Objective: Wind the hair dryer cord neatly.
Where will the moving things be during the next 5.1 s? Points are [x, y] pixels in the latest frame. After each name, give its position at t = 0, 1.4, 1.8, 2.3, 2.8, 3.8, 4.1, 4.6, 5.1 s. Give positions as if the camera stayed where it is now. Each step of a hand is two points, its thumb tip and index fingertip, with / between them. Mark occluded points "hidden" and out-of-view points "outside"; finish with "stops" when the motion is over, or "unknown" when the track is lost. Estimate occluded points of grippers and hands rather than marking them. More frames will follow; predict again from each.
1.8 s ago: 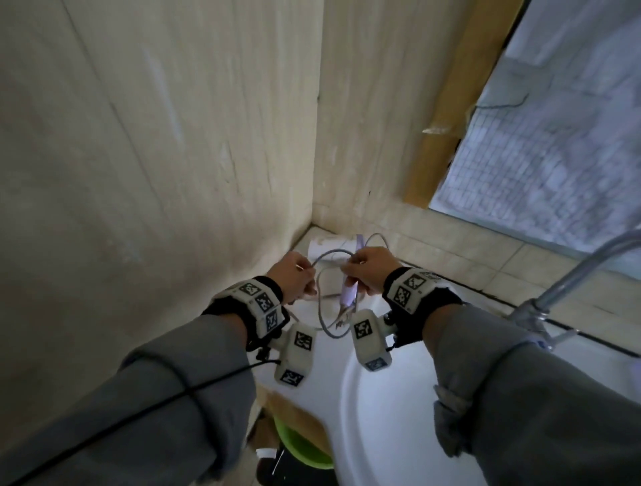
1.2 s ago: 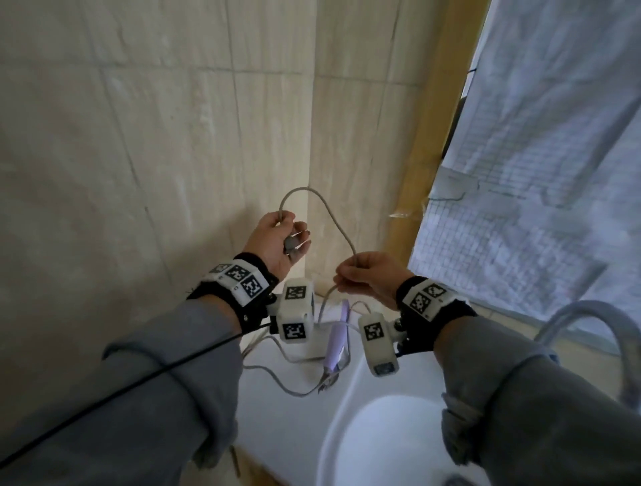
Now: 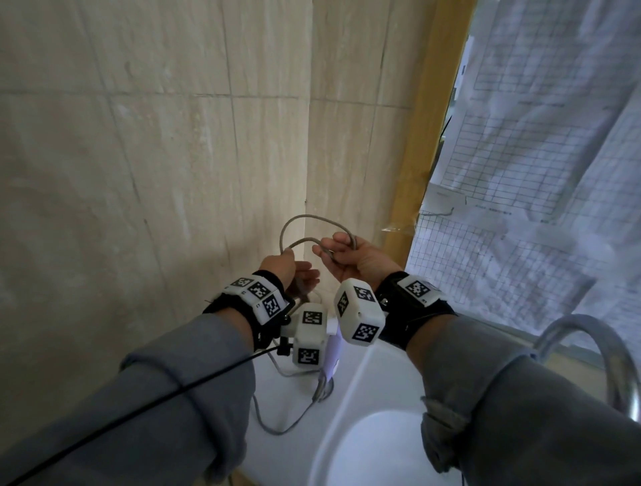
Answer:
grey hair dryer cord: [316, 233] [293, 230] [295, 225] [274, 221] [279, 212] [314, 278] [317, 269] [287, 214] [269, 203]
left hand: [289, 249]/[308, 265] [273, 211]/[280, 232] [268, 201]/[276, 215] [224, 190]/[223, 195] [252, 183]/[260, 191] [296, 216]/[305, 246] [299, 207]/[314, 240] [244, 176]/[253, 191] [248, 158]/[255, 177]
right hand: [330, 259]/[335, 240] [316, 226]/[310, 226] [314, 236]/[315, 238] [321, 290]/[321, 297] [329, 260]/[328, 266] [308, 219]/[328, 233] [323, 210]/[331, 230] [330, 254]/[327, 273] [319, 262]/[312, 269]

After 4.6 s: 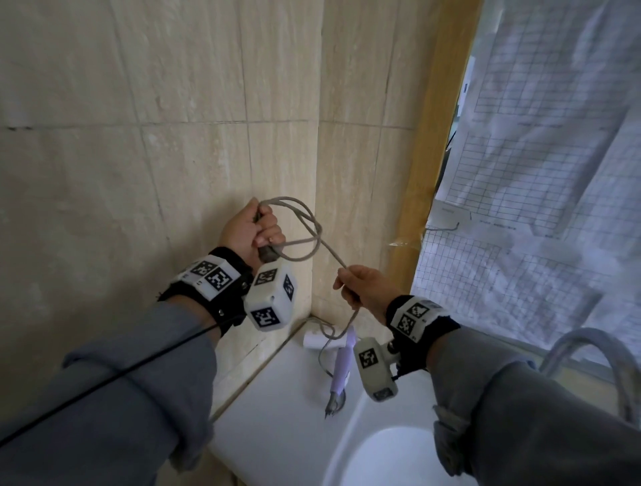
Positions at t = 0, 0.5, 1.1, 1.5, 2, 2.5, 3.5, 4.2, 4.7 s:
white and purple hair dryer: [340, 349] [340, 349] [340, 349] [340, 349] [340, 349] [345, 340] [342, 381] [337, 380] [340, 372]
grey hair dryer cord: [298, 230] [282, 221] [317, 297] [322, 304] [312, 253] [283, 217] [315, 304] [298, 272] [284, 246]
left hand: [258, 195]/[267, 209] [263, 179]/[269, 197] [318, 246]/[317, 272] [329, 253]/[322, 282] [284, 208]/[279, 232] [239, 176]/[249, 195] [316, 249]/[309, 284] [276, 232]/[271, 253] [262, 209]/[261, 230]
right hand: [339, 268]/[336, 287] [329, 276]/[323, 284] [296, 272]/[318, 250] [318, 269]/[327, 276] [343, 265]/[350, 293] [347, 285]/[353, 308] [305, 268]/[317, 257] [324, 319]/[324, 321] [336, 277]/[324, 270]

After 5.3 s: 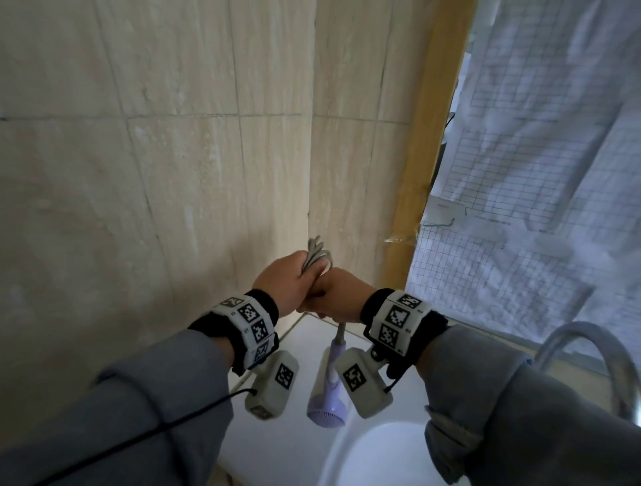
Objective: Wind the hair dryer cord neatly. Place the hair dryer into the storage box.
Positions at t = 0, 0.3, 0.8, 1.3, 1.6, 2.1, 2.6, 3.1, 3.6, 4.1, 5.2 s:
white and purple hair dryer: [330, 391] [326, 372] [303, 388] [353, 320] [378, 285] [406, 267] [412, 289] [599, 338] hidden hidden outside
grey hair dryer cord: [317, 257] [313, 268] [322, 279] [315, 273] [312, 280] [312, 292] [331, 317] [421, 378] hidden hidden outside
left hand: [326, 257]/[310, 274] [343, 274]/[318, 286] [342, 256]/[327, 271] [312, 239]/[312, 257] [305, 244]/[302, 264] [306, 259]/[304, 279] [325, 269]/[318, 300] [415, 306]/[408, 365] unknown
right hand: [300, 303]/[305, 314] [317, 294]/[323, 274] [338, 313]/[347, 354] [330, 304]/[324, 305] [339, 277]/[326, 286] [373, 308]/[380, 298] [395, 324]/[402, 324] [534, 376]/[561, 372] unknown

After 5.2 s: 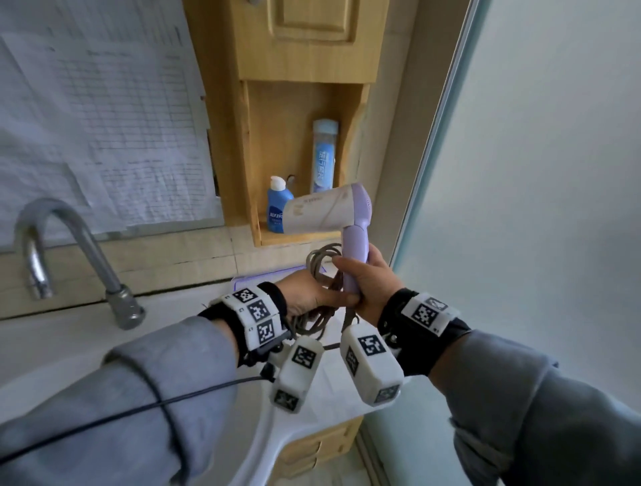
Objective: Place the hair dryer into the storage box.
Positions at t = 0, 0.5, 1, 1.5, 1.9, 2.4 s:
white and purple hair dryer: [340, 216] [352, 277] [344, 297] [348, 335] stops
grey hair dryer cord: [319, 291] [310, 313] [310, 321] [318, 321] [329, 322] [331, 329]
left hand: [358, 301]/[347, 301] [324, 296]/[324, 317] [321, 320]/[329, 332] [335, 323]/[345, 335] [354, 311]/[355, 326] [358, 346]/[357, 348]
right hand: [332, 259]/[340, 240] [340, 299]/[351, 306] [336, 319]/[351, 328] [331, 323]/[334, 314] [326, 289]/[317, 289] [320, 321]/[319, 308]

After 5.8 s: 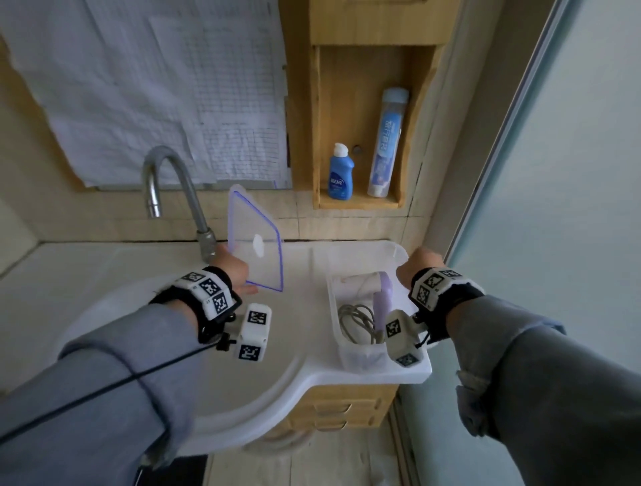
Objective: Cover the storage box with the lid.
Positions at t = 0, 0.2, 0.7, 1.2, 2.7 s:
clear lid with blue rim: [255, 241] [251, 242] [220, 273] [275, 282] [358, 259]
left hand: [246, 269]/[230, 247] [237, 276]/[230, 247] [161, 301]/[196, 267] [243, 304]/[242, 306] [327, 280]/[321, 281]
right hand: [409, 272]/[413, 273] [358, 259]/[361, 264] [265, 224]/[275, 260] [324, 292]/[316, 270] [384, 274]/[393, 267]

